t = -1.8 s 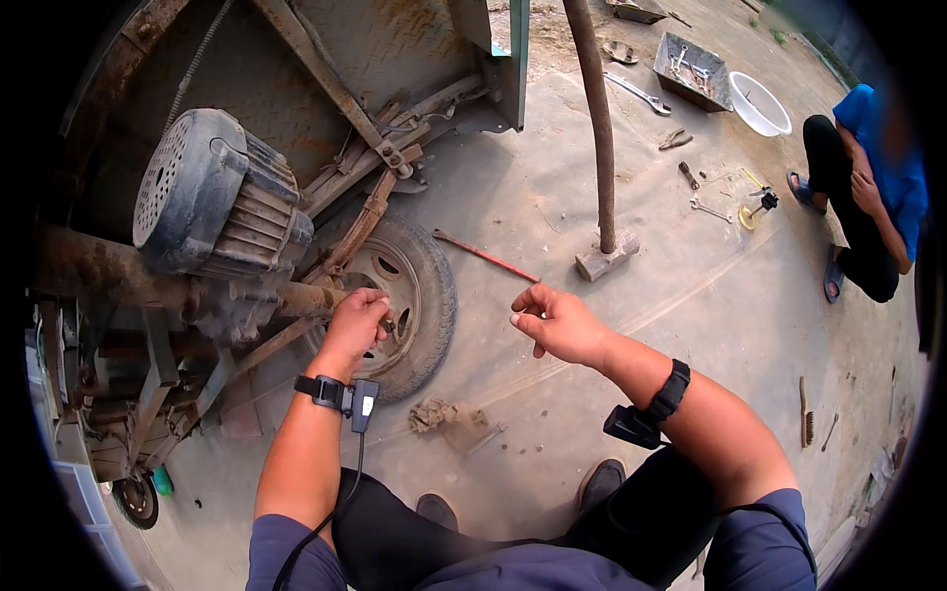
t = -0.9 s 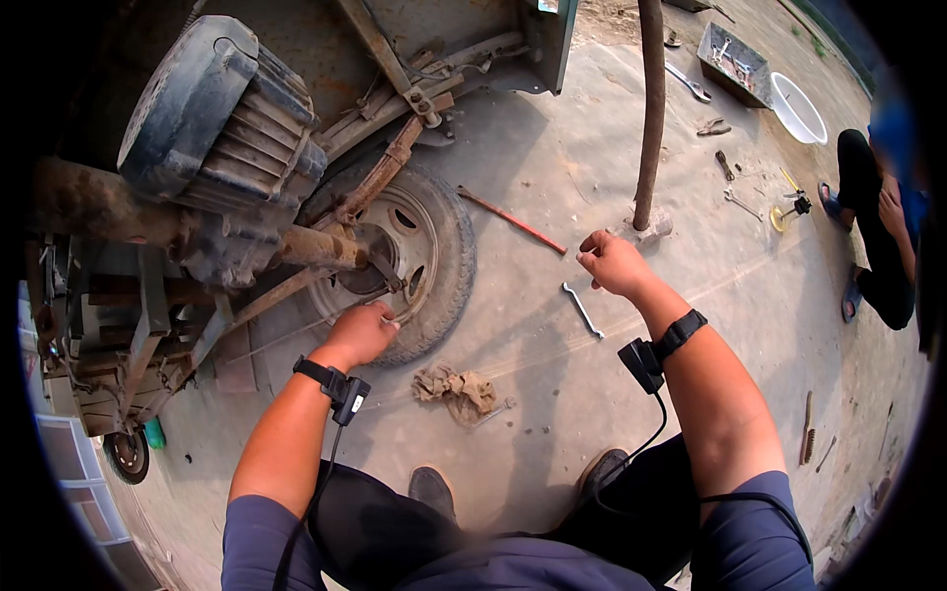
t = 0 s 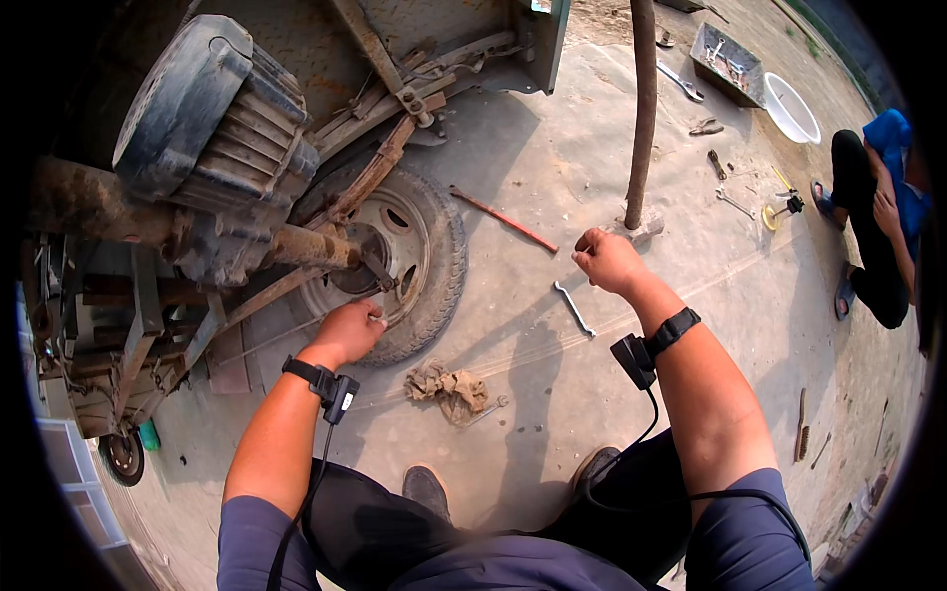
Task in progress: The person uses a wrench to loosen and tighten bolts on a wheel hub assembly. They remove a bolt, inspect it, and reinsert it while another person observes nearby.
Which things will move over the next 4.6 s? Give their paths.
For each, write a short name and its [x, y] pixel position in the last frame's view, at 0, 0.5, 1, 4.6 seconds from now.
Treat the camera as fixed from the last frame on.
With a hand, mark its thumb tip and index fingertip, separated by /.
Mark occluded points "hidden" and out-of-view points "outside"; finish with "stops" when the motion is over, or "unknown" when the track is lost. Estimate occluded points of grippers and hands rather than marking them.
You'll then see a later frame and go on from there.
right hand: [578, 257]/[581, 252] [578, 255]/[582, 252] [578, 253]/[582, 251] [898, 383]/[871, 331]

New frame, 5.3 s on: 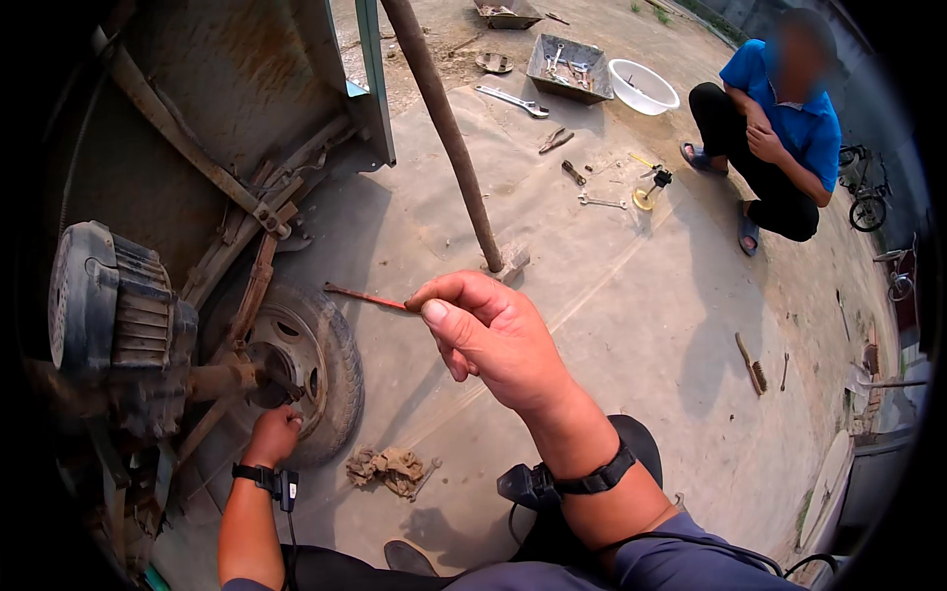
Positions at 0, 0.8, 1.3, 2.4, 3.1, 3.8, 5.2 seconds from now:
left hand: [299, 423]/[298, 420] [304, 415]/[300, 412] [305, 416]/[300, 413] [305, 416]/[301, 414] [304, 417]/[299, 413] [305, 418]/[300, 415] [343, 359]/[356, 358]
right hand: [427, 308]/[414, 305] [579, 234]/[511, 218] [503, 249]/[488, 257] [500, 249]/[462, 262] [507, 245]/[472, 253] [746, 532]/[730, 501] [406, 303]/[395, 304]

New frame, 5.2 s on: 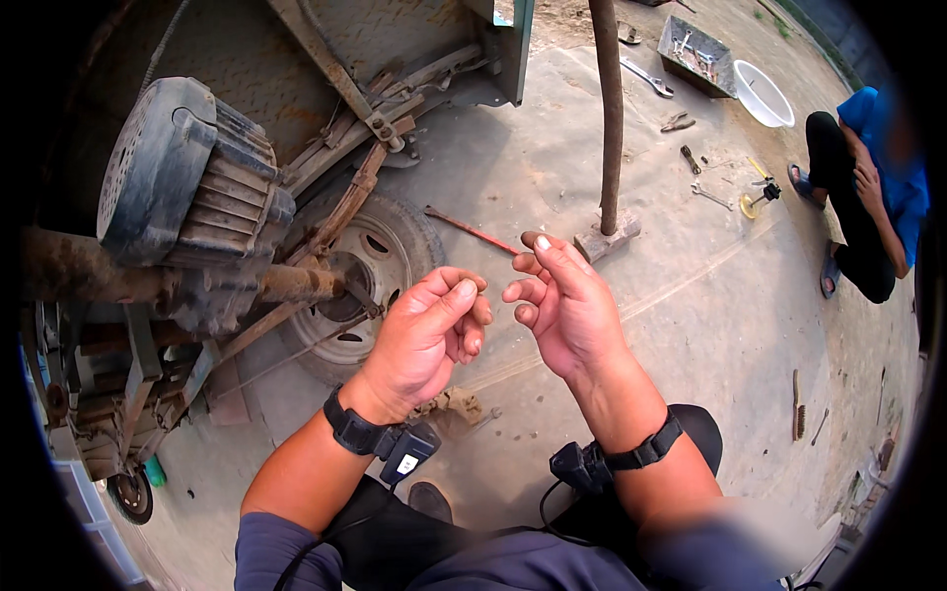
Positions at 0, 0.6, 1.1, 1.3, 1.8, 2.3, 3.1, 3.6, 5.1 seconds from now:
left hand: [463, 283]/[477, 285] [444, 263]/[461, 266] [452, 242]/[469, 245] [445, 240]/[461, 246] [429, 239]/[441, 244] [423, 245]/[437, 248] [403, 237]/[450, 251] [408, 237]/[453, 254] [403, 242]/[463, 260]
right hand: [547, 238]/[528, 237] [520, 260]/[511, 253] [544, 248]/[538, 243] [542, 249]/[534, 245] [533, 242]/[520, 243] [525, 241]/[510, 247] [548, 233]/[509, 238] [553, 234]/[511, 240] [580, 228]/[524, 225]

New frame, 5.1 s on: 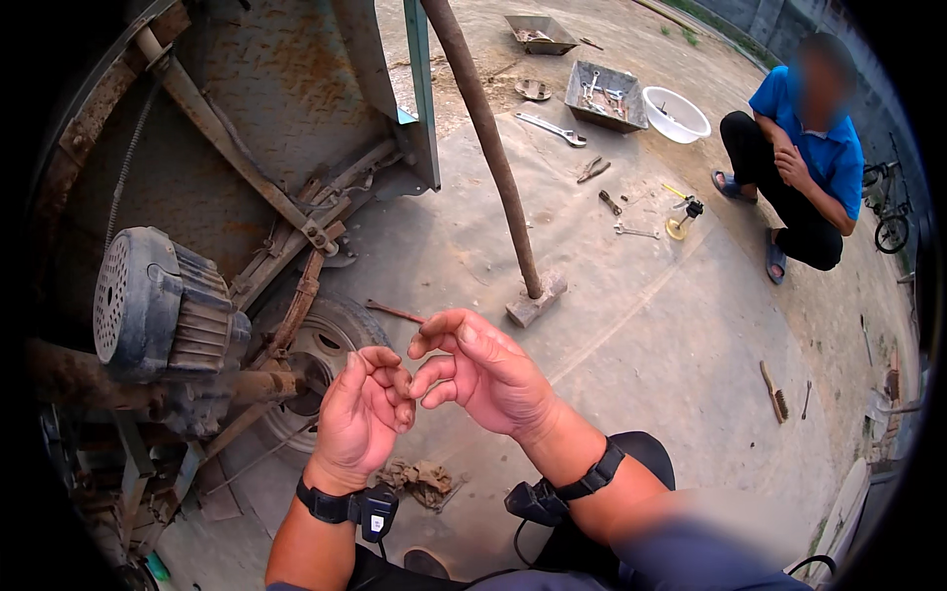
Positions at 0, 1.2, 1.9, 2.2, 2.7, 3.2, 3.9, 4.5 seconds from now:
left hand: [335, 352]/[386, 359] [375, 353]/[408, 370] [376, 353]/[408, 370] [366, 353]/[389, 366] [345, 231]/[387, 243] [388, 197]/[421, 199] [373, 306]/[396, 299] [342, 355]/[370, 353]
right hand: [466, 321]/[424, 325] [443, 334]/[430, 337] [438, 335]/[424, 339] [444, 324]/[442, 314] [522, 271]/[512, 269] [518, 283]/[507, 277] [513, 282]/[507, 279] [496, 293]/[487, 294]

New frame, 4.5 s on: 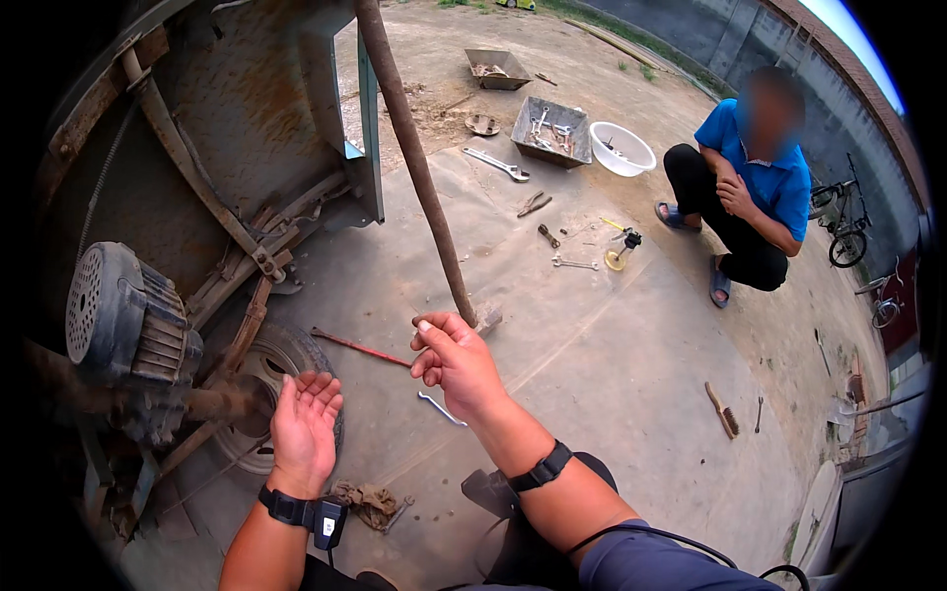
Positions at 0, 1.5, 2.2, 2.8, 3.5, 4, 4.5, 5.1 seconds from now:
left hand: [286, 376]/[312, 375] [286, 378]/[319, 375] [288, 330]/[346, 310] [309, 313]/[365, 295] [315, 408]/[334, 417] [290, 397]/[308, 404] [295, 403]/[315, 412] [314, 409]/[330, 418]
right hand: [424, 322]/[418, 324] [407, 326]/[402, 328] [405, 324]/[398, 324] [405, 325]/[397, 324] [410, 328]/[404, 330] [407, 341]/[427, 346] [373, 386]/[401, 399] [380, 428]/[391, 409]

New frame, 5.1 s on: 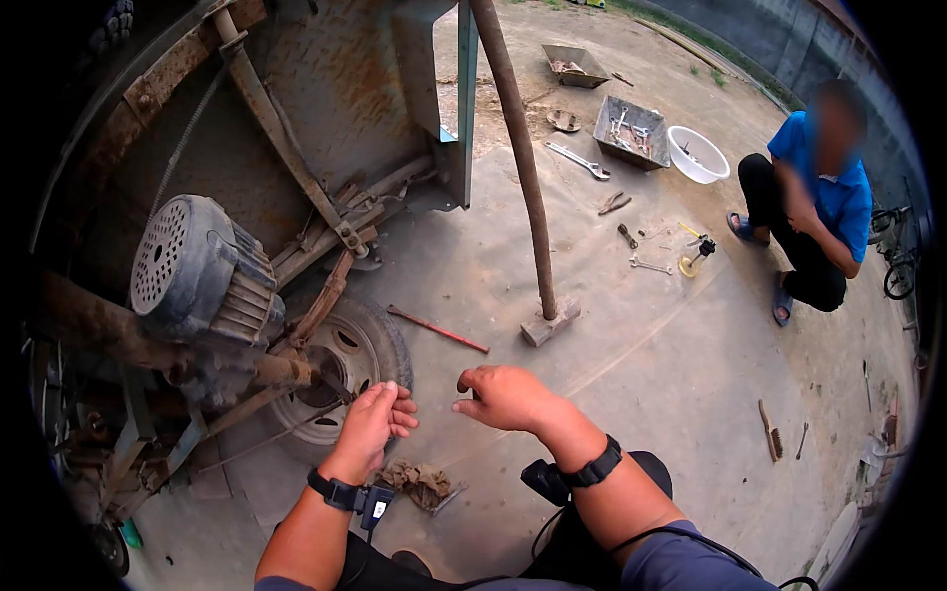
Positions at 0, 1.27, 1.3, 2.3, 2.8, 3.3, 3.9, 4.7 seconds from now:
left hand: [390, 383]/[405, 394] [330, 420]/[326, 405] [332, 418]/[328, 404] [348, 408]/[341, 399] [341, 410]/[337, 403] [340, 403]/[334, 403] [340, 387]/[310, 386] [345, 386]/[322, 386]
right hand: [457, 408]/[468, 391] [369, 401]/[370, 389] [367, 399]/[367, 388] [356, 391]/[364, 393] [357, 390]/[365, 393] [354, 397]/[364, 403] stops

